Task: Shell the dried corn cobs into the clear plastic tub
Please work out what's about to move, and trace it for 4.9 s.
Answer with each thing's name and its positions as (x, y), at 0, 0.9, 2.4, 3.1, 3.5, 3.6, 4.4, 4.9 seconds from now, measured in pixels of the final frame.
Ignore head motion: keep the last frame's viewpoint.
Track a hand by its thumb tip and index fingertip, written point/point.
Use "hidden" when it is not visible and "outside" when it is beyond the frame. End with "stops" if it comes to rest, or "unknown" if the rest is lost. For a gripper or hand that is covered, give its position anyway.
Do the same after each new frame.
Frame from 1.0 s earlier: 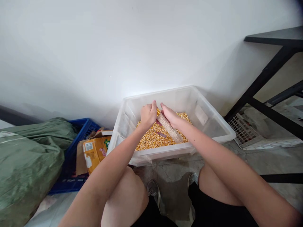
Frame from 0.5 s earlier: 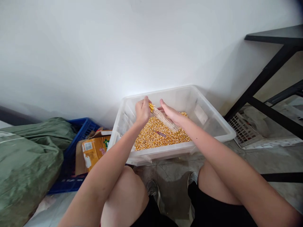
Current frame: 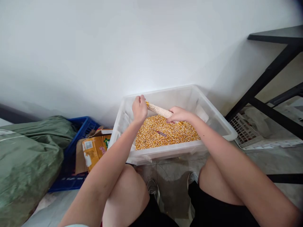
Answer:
partly shelled corn cob: (163, 113) (159, 113) (158, 119) stops
left hand: (143, 96)/(146, 98) (158, 116)/(157, 113) (169, 107)/(167, 117) (170, 106)/(169, 119) (169, 108)/(169, 117) (169, 107)/(170, 115) (169, 105)/(167, 119) (168, 106)/(170, 104)
right hand: (167, 123)/(169, 121) (171, 102)/(168, 111) (169, 109)/(167, 110) (167, 108)/(166, 112) (168, 107)/(168, 110) (169, 107)/(169, 110) (165, 107)/(163, 110) (166, 102)/(166, 107)

